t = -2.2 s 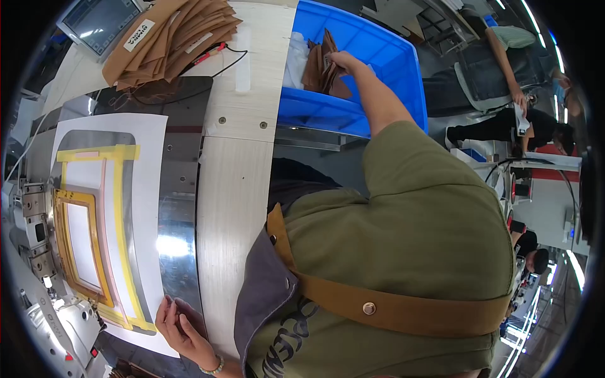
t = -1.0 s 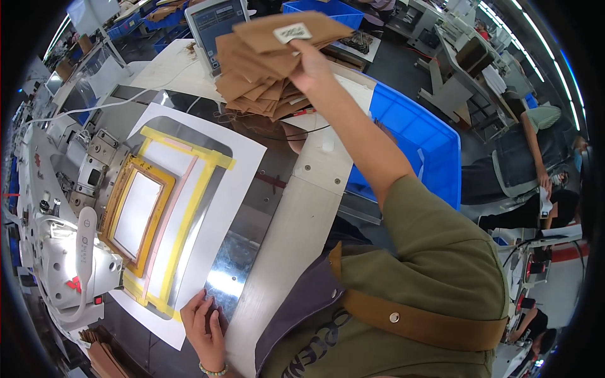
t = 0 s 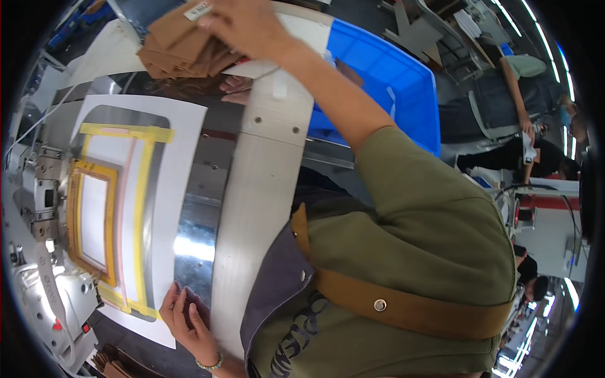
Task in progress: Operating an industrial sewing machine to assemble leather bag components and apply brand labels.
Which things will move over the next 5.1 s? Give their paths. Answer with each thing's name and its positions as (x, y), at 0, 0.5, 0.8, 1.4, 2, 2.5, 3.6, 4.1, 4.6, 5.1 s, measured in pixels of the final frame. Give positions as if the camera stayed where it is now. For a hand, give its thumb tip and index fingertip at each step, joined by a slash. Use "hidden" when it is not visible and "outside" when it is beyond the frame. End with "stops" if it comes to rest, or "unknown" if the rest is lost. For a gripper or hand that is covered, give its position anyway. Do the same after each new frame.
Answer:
bunch of brown labeled pieces: (349, 74) (349, 74) (348, 86) (366, 76) (351, 88) (346, 84) (350, 89) (386, 65) outside (174, 27)
right hand: (210, 24)/outside (335, 69)/(344, 74) (343, 82)/(349, 84) (380, 66)/(377, 64) (373, 51)/(368, 56) (325, 92)/(336, 90) (336, 80)/(346, 83) (393, 59)/(392, 61) outside (241, 1)/outside

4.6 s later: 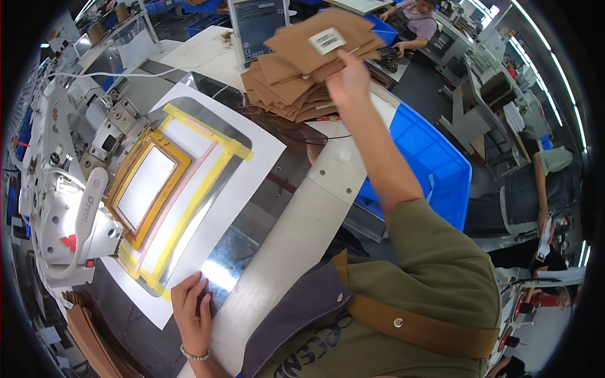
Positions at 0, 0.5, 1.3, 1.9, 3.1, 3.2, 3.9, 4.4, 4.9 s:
bunch of brown labeled pieces: (323, 43) (282, 66) stops
bunch of white strips: hidden hidden hidden hidden hidden hidden (391, 158) (392, 155) (424, 123)
left hand: (204, 297)/(202, 284) (206, 295)/(203, 282) (181, 268)/(171, 247) (144, 275)/(129, 262) (112, 329)/(101, 321) (115, 326)/(103, 317) (122, 311)/(113, 302) (123, 313)/(114, 303) (125, 317)/(114, 306)
right hand: (337, 48)/(339, 40) (342, 72)/(351, 45) (209, 198)/(198, 195) (220, 179)/(213, 180) (390, 59)/(380, 58) (409, 66)/(398, 65) (396, 149)/(396, 156) (394, 149)/(394, 154) (435, 121)/(429, 118)

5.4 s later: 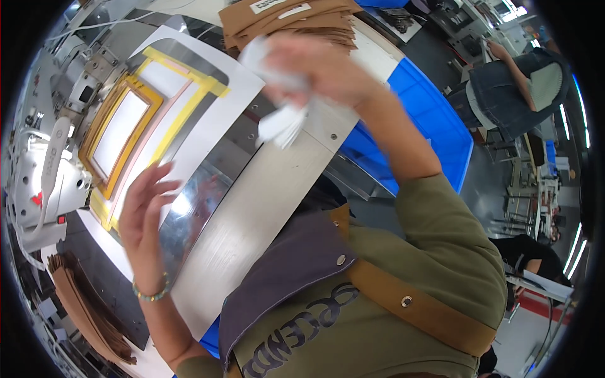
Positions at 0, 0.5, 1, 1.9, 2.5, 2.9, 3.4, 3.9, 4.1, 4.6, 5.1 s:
bunch of white strips: (281, 90) (190, 207) (188, 190) (173, 206) (144, 162) (143, 164) (140, 173) (138, 180) (135, 178) (146, 161) (146, 161)
single white strip: hidden hidden hidden hidden hidden hidden hidden (137, 183) (134, 180) (103, 128) (121, 153)
left hand: (151, 201)/(152, 172) (146, 204)/(149, 206) (137, 194)/(135, 199) (145, 236)/(144, 243) (136, 202)/(122, 194) (140, 201)/(126, 196) (138, 199)/(127, 196) (133, 198)/(127, 197) (129, 200)/(126, 198) (135, 211)/(119, 195) (139, 204)/(115, 190)
right hand: (272, 64)/(261, 79) (170, 201)/(178, 200) (363, 139)/(349, 116) (201, 190)/(196, 184) (165, 126)/(160, 113) (170, 134)/(157, 118) (150, 177)/(144, 168) (140, 174)/(143, 167) (139, 170)/(142, 166) (108, 128)/(115, 125) (127, 148)/(134, 138)

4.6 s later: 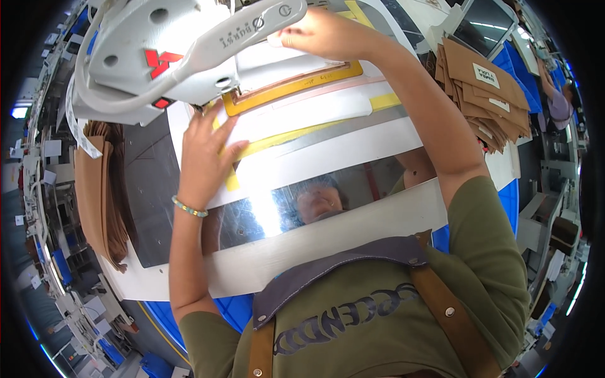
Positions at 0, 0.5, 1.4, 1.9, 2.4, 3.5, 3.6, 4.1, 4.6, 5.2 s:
single white strip: (272, 42) (264, 77) (251, 83) (250, 83) (279, 62) (285, 70) (285, 68) (283, 72) (276, 71) (283, 72)
left hand: (240, 143)/(234, 116) (255, 143)/(230, 107) (251, 142)/(228, 107) (253, 149)/(231, 114) (246, 135)/(229, 106) (245, 130)/(230, 106) (243, 129)/(230, 105) (244, 130)/(230, 107) (252, 134)/(235, 108) (247, 132)/(230, 108)
right hand: (281, 47)/(286, 50) (275, 78)/(287, 74) (256, 90)/(263, 86) (254, 89)/(261, 86) (296, 48)/(298, 50) (343, 56)/(337, 61) (344, 50)/(339, 54) (341, 57)/(343, 62) (302, 63)/(299, 62) (316, 64)/(325, 63)

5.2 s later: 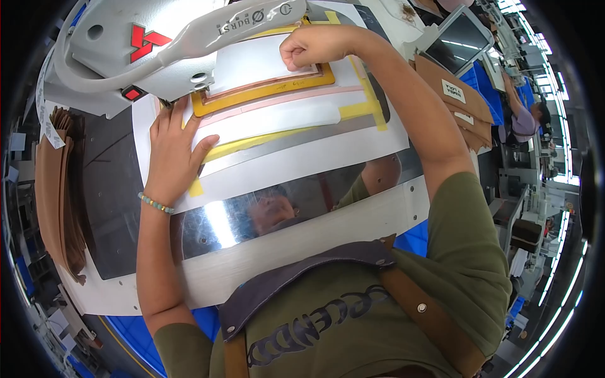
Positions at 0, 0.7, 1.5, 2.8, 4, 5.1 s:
single white strip: (253, 76) (255, 66) (259, 73) (259, 73) hidden (268, 69)
left hand: (211, 135)/(196, 109) (214, 135)/(198, 108) (212, 135)/(198, 106) (212, 136)/(197, 104) (218, 135)/(200, 104) (52, 185)/(52, 185)
right hand: (288, 70)/(297, 70) (295, 51)/(295, 50) (312, 59)/(312, 62) (315, 57)/(308, 59) (221, 79)/(211, 89) (360, 54)/(351, 55)

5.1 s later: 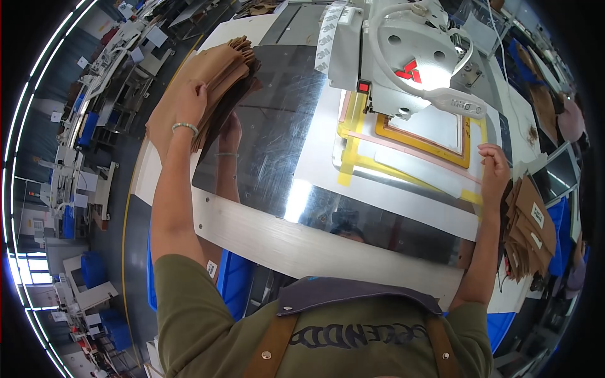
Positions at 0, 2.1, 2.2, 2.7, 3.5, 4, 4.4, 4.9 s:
long brown panel: (187, 93) (411, 119) (426, 122) (426, 124) (425, 122) (422, 120) (420, 123) (415, 122)
left hand: (200, 86)/(199, 87) (292, 131)/(303, 120) (327, 127)/(338, 118) (335, 139)/(349, 122) (336, 139)/(348, 120) (338, 146)/(346, 123) (328, 142)/(342, 124) (324, 138)/(338, 119)
right hand: (489, 155)/(483, 153) (446, 173)/(445, 171) (468, 179)/(467, 177) (466, 189)/(478, 170) (467, 191)/(479, 172) (468, 194)/(474, 172) (466, 194)/(474, 173) (544, 203)/(552, 192)

